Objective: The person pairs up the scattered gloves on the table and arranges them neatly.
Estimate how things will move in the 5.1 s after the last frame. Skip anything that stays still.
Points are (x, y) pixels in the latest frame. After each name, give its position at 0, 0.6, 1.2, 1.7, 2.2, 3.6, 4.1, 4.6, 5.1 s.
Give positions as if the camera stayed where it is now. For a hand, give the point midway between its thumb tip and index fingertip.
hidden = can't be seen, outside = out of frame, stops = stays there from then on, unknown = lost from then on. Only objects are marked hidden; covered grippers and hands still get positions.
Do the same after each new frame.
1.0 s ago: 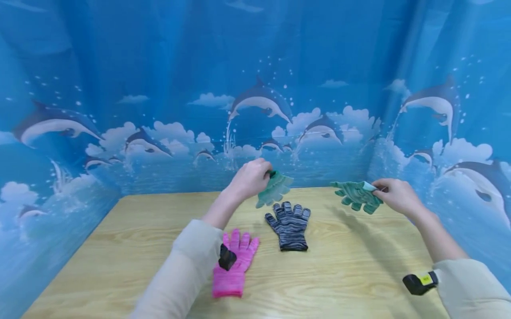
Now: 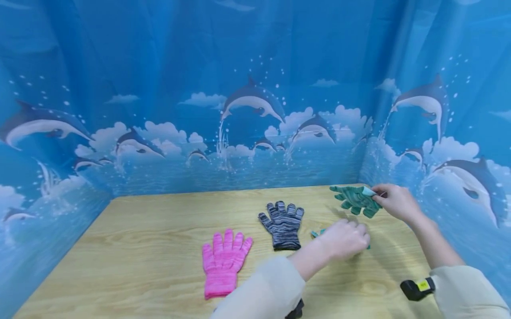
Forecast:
teal knit glove: (321, 234) (341, 248) (341, 252) (339, 249) (337, 246) (338, 248) (338, 248) hidden hidden
teal knit glove: (358, 199) (348, 207) (340, 213) (339, 214) (331, 219) (332, 231) (334, 235) stops
left hand: (361, 240) (350, 274) (339, 290) (335, 286) (333, 280) (334, 278) (335, 279) (332, 279) (330, 280)
right hand: (372, 195) (360, 202) (354, 209) (352, 211) (347, 215) (344, 240) (342, 252) (341, 254) (345, 256)

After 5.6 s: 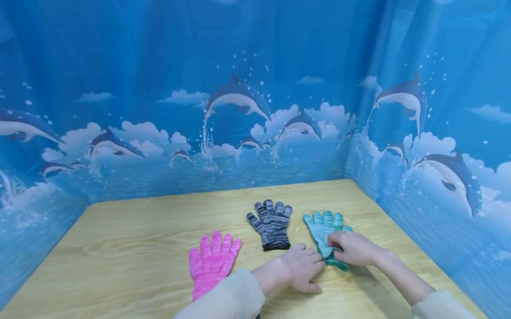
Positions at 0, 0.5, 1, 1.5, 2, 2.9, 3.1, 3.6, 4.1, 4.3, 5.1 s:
left hand: (323, 279) (324, 279) (323, 266) (322, 267) (324, 268) (328, 265) (335, 267) (334, 269) stops
right hand: (333, 252) (331, 255) (336, 257) (335, 254) (340, 264) (331, 242) (332, 227) (338, 222) stops

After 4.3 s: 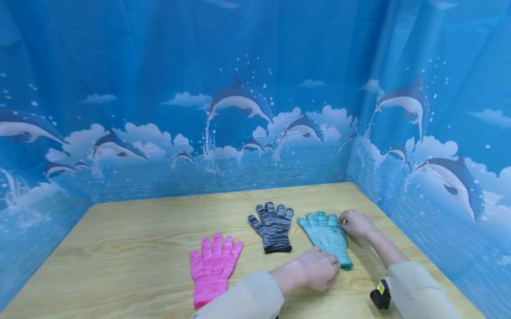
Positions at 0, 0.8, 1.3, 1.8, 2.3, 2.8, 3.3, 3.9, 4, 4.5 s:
right hand: (339, 226) (343, 225) (345, 226) (341, 221) (332, 219) (333, 218) (329, 218) (330, 219) stops

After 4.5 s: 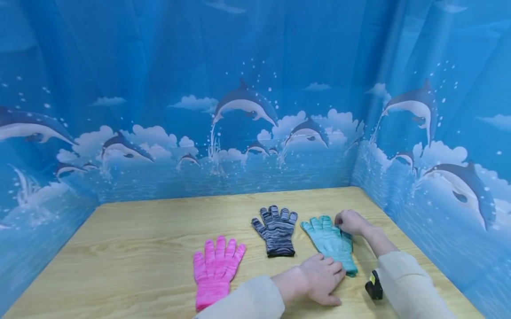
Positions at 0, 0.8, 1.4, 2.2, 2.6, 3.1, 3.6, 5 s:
right hand: (336, 227) (338, 224) (337, 225) (338, 226) (337, 225) (335, 218) (335, 216) (335, 224)

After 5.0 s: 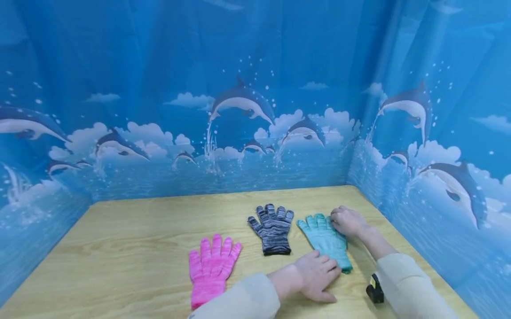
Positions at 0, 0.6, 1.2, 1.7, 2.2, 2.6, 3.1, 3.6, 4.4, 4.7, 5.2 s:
right hand: (331, 223) (322, 218) (320, 215) (317, 215) (314, 216) (313, 219) (317, 217) (316, 223) (309, 217) stops

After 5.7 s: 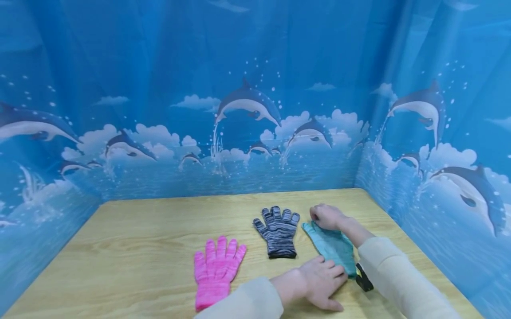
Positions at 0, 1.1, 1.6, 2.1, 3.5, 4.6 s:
left hand: (345, 294) (344, 295) (345, 295) (345, 295) (345, 293) (334, 289)
right hand: (314, 221) (312, 220) (314, 226) (311, 221) (304, 227) (305, 226)

